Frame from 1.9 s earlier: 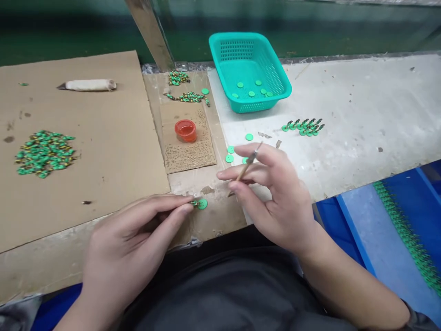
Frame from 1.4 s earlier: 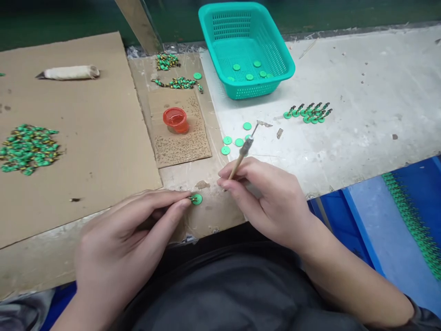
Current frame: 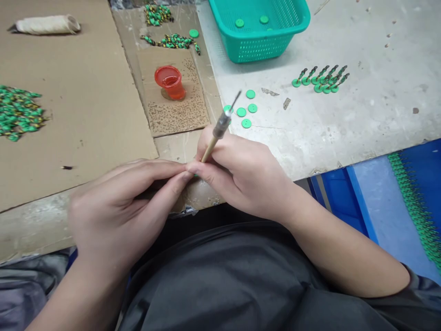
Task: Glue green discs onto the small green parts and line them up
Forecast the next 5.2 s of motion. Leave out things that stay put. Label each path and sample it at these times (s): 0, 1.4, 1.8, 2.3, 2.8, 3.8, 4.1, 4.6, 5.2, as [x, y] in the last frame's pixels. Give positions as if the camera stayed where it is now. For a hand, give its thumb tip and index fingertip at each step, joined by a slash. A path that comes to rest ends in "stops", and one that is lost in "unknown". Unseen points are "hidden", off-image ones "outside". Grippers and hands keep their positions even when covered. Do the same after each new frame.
wooden-handled glue brush: [216, 138] [225, 144] [210, 142] [233, 129] [225, 121] [198, 145] [209, 133] [285, 138] [277, 148]
small green and gold part: hidden hidden hidden [192, 170] [191, 170] hidden hidden hidden [154, 228]
green disc: hidden hidden hidden [195, 169] [197, 170] [198, 173] [199, 173] [197, 171] [175, 239]
left hand: [185, 174]/[193, 171] [185, 177]/[192, 174] [185, 178]/[191, 175] [192, 173]/[187, 165] [188, 173]/[191, 169] [187, 173]/[188, 178] [187, 173]/[191, 175] [187, 170]/[194, 172] [145, 201]/[160, 231]
right hand: [182, 171]/[179, 169] [185, 172]/[177, 167] [185, 164]/[178, 170] [203, 162]/[213, 173] [196, 157]/[203, 172] [185, 171]/[187, 182] [188, 165]/[196, 178] [238, 160]/[240, 172] [236, 165]/[236, 178]

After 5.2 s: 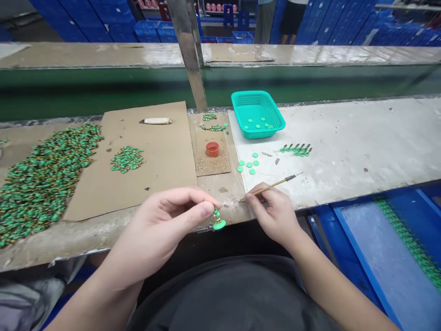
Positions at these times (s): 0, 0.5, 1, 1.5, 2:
wooden-handled glue brush: [270, 187] [269, 188] [306, 211] [346, 224] [354, 219]
small green and gold part: [216, 213] [220, 219] [261, 175] hidden hidden
green disc: [219, 224] [223, 228] [264, 181] hidden hidden
left hand: [215, 202]/[218, 215] [224, 206]/[218, 224] [265, 176]/[252, 178] [295, 143]/[291, 147] [260, 154]/[255, 158]
right hand: [247, 195]/[246, 204] [247, 195]/[246, 205] [288, 212]/[284, 219] [330, 221]/[322, 227] [334, 216]/[320, 216]

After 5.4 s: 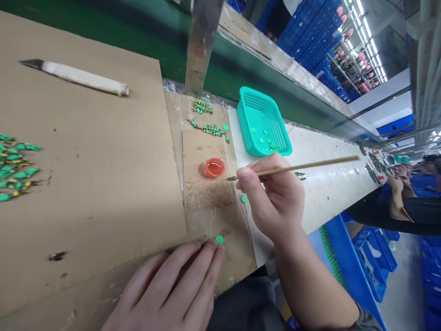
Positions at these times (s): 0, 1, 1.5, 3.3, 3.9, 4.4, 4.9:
wooden-handled glue brush: [293, 168] [288, 254] [288, 252] [285, 243] [301, 153] [257, 150] [255, 149]
left hand: [210, 293]/[224, 258] [205, 300]/[220, 268] [205, 298]/[222, 266] [203, 297]/[224, 267] [209, 292]/[228, 255] [210, 282]/[225, 256] [211, 284]/[224, 258]
right hand: [236, 176]/[243, 191] [238, 248]/[240, 261] [237, 247]/[240, 260] [234, 246]/[240, 257] [255, 157]/[258, 172] [222, 157]/[232, 174] [221, 157]/[230, 175]

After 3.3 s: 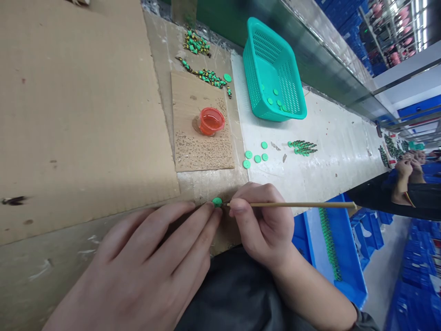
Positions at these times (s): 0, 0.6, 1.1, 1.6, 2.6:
wooden-handled glue brush: [291, 205] [335, 76] [266, 87] [263, 87] [303, 199]
left hand: [196, 255]/[219, 229] [201, 251]/[223, 217] [202, 241]/[220, 218] [203, 243]/[218, 220] unknown
right hand: [230, 206]/[235, 217] [263, 81]/[264, 113] [217, 92]/[230, 120] [215, 93]/[227, 123] [230, 203]/[242, 218]

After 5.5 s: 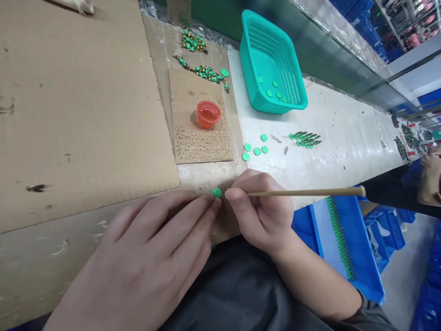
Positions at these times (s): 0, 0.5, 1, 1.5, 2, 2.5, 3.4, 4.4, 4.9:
wooden-handled glue brush: [295, 193] [283, 187] [306, 186] [254, 220] [253, 237] [278, 236] [321, 278] [276, 166] [281, 177]
small green and gold part: hidden hidden hidden hidden hidden hidden [265, 330] [231, 202] [234, 205]
right hand: [225, 193]/[235, 210] [220, 190]/[233, 210] [239, 191]/[241, 201] [227, 202]/[216, 208] [223, 224]/[231, 224] [253, 211]/[246, 219] outside/[266, 281] [266, 193]/[261, 201] [265, 198]/[259, 205]

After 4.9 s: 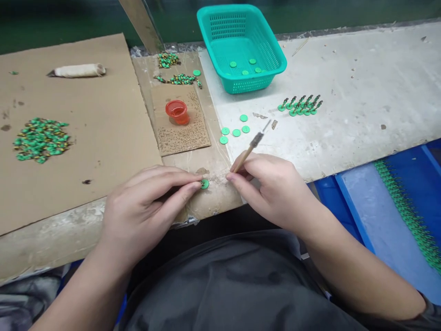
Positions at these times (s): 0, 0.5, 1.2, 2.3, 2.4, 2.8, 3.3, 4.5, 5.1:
wooden-handled glue brush: [248, 152] [264, 135] [269, 136] [245, 147] [245, 148] [246, 149] [245, 159] [237, 143] [221, 141]
right hand: [230, 175]/[230, 182] [228, 175]/[237, 186] [231, 174]/[240, 187] [202, 184]/[210, 196] [201, 184]/[212, 194] [198, 189]/[208, 195] [198, 191]/[201, 195] [206, 182]/[212, 192] [200, 183]/[199, 187]

